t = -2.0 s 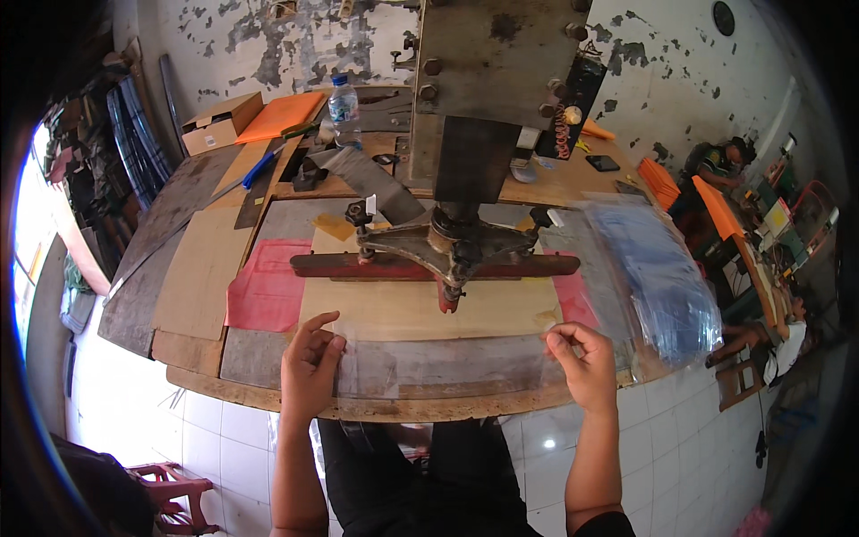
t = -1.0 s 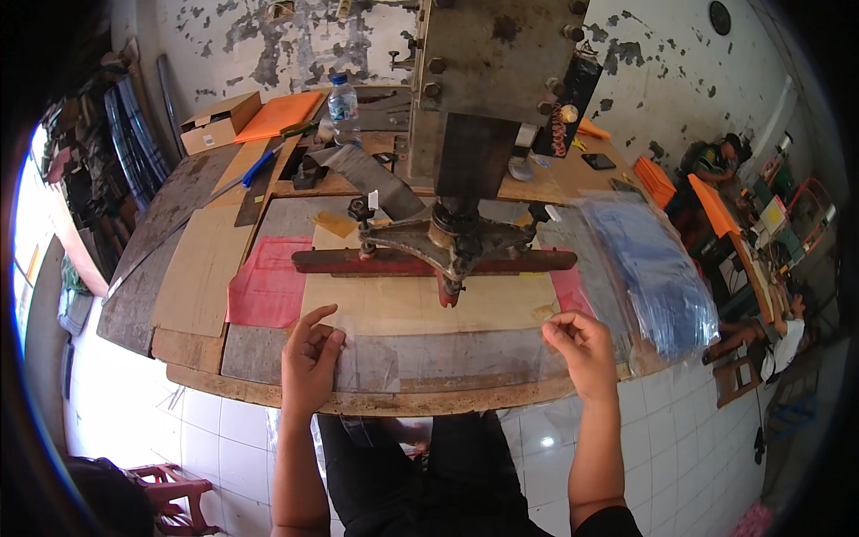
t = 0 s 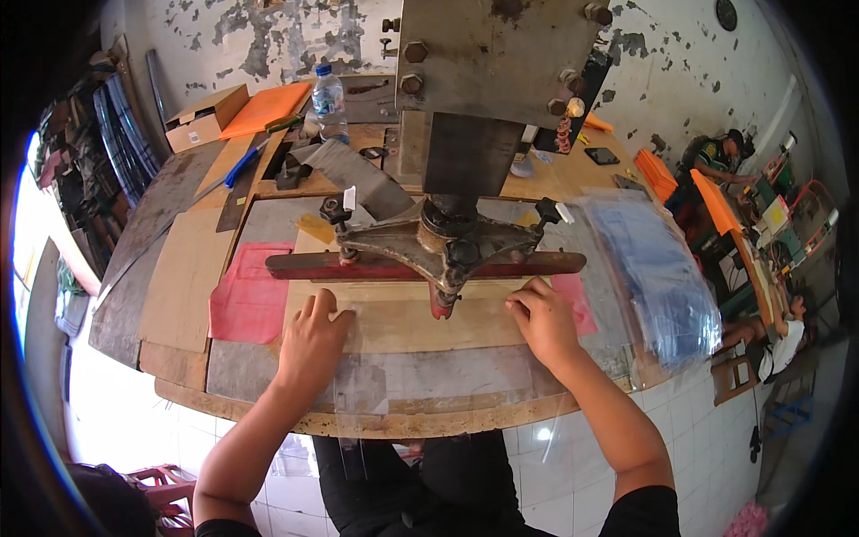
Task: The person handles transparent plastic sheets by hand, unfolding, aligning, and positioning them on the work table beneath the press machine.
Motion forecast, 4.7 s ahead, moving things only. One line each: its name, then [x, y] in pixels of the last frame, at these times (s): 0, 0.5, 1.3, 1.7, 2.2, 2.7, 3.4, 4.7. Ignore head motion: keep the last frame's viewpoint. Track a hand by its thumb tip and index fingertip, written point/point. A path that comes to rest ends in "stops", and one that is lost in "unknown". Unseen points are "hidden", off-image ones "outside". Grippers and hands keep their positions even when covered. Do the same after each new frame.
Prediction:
transparent plastic sheet: [440, 365] [443, 373] [440, 369] [450, 371] [460, 371] stops
left hand: [340, 336]/[345, 316] [348, 353]/[348, 324] [351, 339]/[350, 308] [356, 344]/[353, 312] [360, 344]/[359, 312] [391, 357]/[356, 309] [364, 343]/[361, 313] [363, 349]/[355, 316]
right hand: [512, 306]/[514, 301] [524, 320]/[513, 304] [526, 309]/[517, 292] [530, 307]/[522, 292] stops

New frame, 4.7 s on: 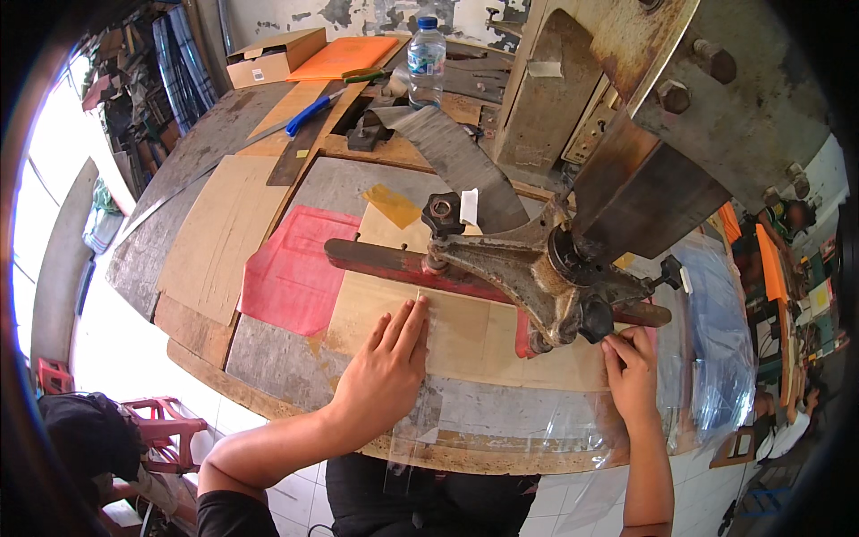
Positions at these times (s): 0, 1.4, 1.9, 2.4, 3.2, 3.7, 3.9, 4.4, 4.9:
transparent plastic sheet: [513, 393] [518, 393] [519, 390] [528, 403] stops
left hand: [418, 360]/[418, 320] [410, 347]/[412, 306] [419, 346]/[418, 308] outside outside/[500, 527] outside/[498, 529] outside/[498, 530] outside/[500, 532] [343, 459]/[340, 466]

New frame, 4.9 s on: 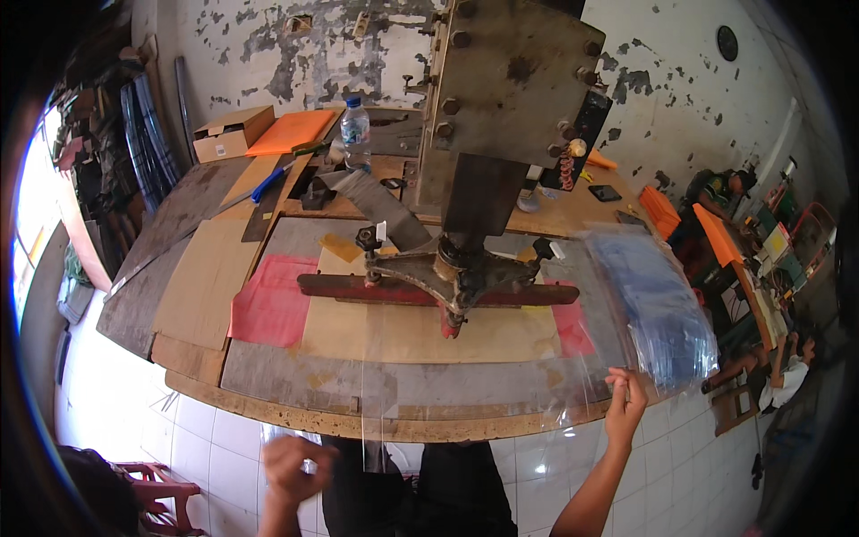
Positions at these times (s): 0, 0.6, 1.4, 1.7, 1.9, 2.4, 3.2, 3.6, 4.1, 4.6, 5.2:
left hand: [324, 450]/[321, 457] [267, 371]/[268, 380] [270, 377]/[269, 383] [275, 378]/[273, 383] [273, 377]/[270, 383] [274, 377]/[272, 385] [277, 376]/[272, 380] [282, 375]/[277, 380] [284, 377]/[279, 384] [339, 382]/[331, 374] [377, 382]/[367, 355]
right hand: [620, 377]/[613, 372] [625, 387]/[614, 381] [623, 386]/[614, 381] [621, 385]/[613, 381] [621, 384]/[613, 381] [620, 383]/[612, 382] [619, 381]/[612, 380] [619, 378]/[613, 377] [615, 377]/[609, 377] [552, 356]/[560, 335] [536, 323]/[541, 321]

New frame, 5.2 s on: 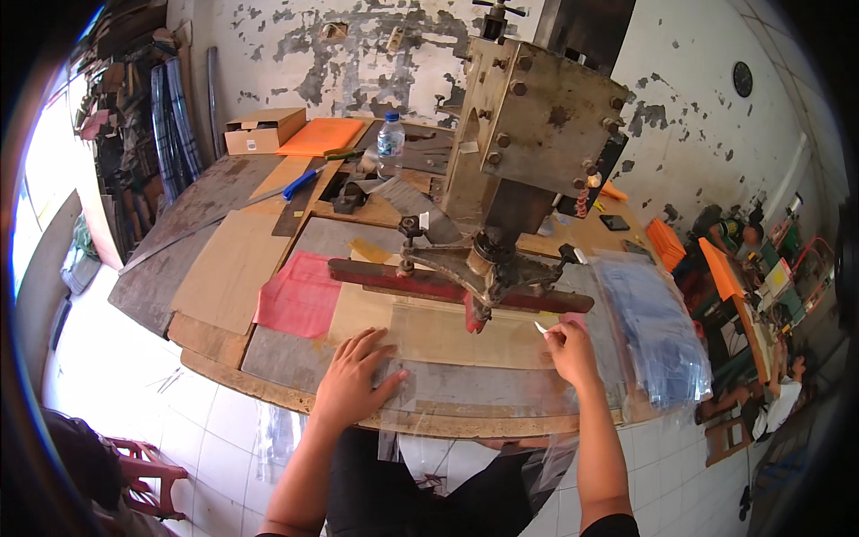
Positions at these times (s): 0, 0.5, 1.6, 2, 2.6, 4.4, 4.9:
transparent plastic sheet: [476, 385] [476, 399] [467, 390] [467, 388] [446, 402] stops
left hand: [400, 375]/[393, 350] [399, 371]/[386, 343] [349, 353]/[345, 330] [342, 347]/[337, 324] [347, 365]/[344, 344] [348, 368]/[352, 353] [348, 371]/[351, 364]
right hand: [547, 336]/[551, 335] [570, 363]/[571, 365] [583, 361]/[585, 353] [584, 373]/[591, 361] [544, 368]/[551, 361] stops

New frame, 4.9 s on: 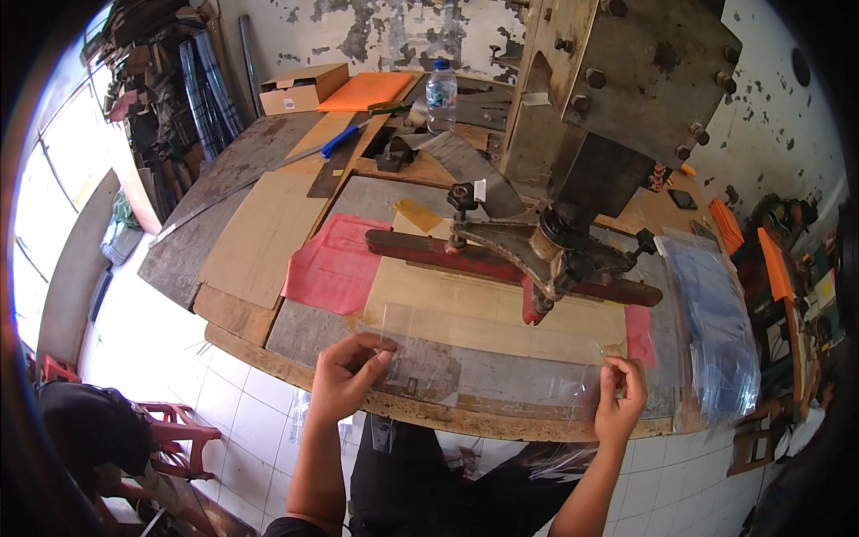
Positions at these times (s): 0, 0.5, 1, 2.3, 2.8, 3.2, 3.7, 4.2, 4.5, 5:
transparent plastic sheet: [486, 399] [486, 397] [487, 397] [488, 400] [487, 399] [488, 396] [495, 397] [475, 430] [470, 425] [463, 417]
left hand: [384, 354]/[389, 346] [387, 354]/[389, 350] [387, 355]/[388, 353] [389, 353]/[391, 348] [388, 355]/[390, 352] [386, 353]/[387, 353] [383, 348]/[369, 318] [516, 476]/[513, 448] [509, 467]/[504, 446] [503, 449]/[495, 443]
right hand: [605, 367]/[609, 363] [606, 369]/[609, 363] [605, 368]/[608, 363] [605, 368]/[608, 362] [605, 368]/[608, 363] [604, 368]/[608, 363] [603, 374]/[604, 364] [565, 422]/[570, 409] [554, 435]/[560, 423] [549, 424]/[554, 410]

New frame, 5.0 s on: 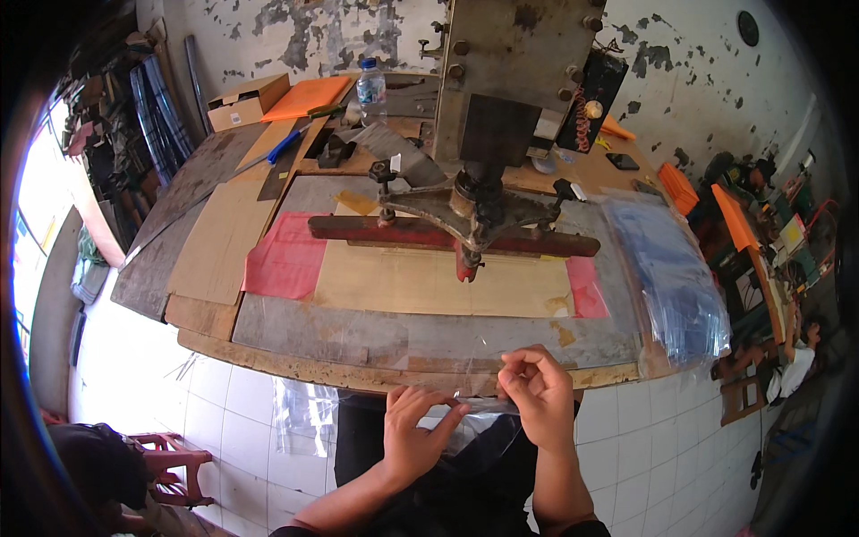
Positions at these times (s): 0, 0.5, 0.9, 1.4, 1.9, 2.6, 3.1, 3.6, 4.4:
transparent plastic sheet: [416, 379] [411, 367] [399, 361] [353, 439] [362, 435] [381, 415] [421, 414] [422, 420] [462, 410]
left hand: [463, 408]/[452, 402] [461, 392]/[454, 385] [437, 400]/[436, 403] [307, 504]/[326, 460] [219, 439]/[221, 409] [417, 420]/[414, 410] [437, 415]/[435, 411] [452, 421]/[447, 413] [402, 406]/[390, 392]
right hand: [500, 376]/[502, 361] [508, 350]/[503, 342] [526, 384]/[490, 373] [443, 463]/[412, 426] [507, 427]/[507, 412] [466, 450]/[474, 401] [447, 444]/[454, 401] [452, 448]/[462, 411] [528, 370]/[533, 367]

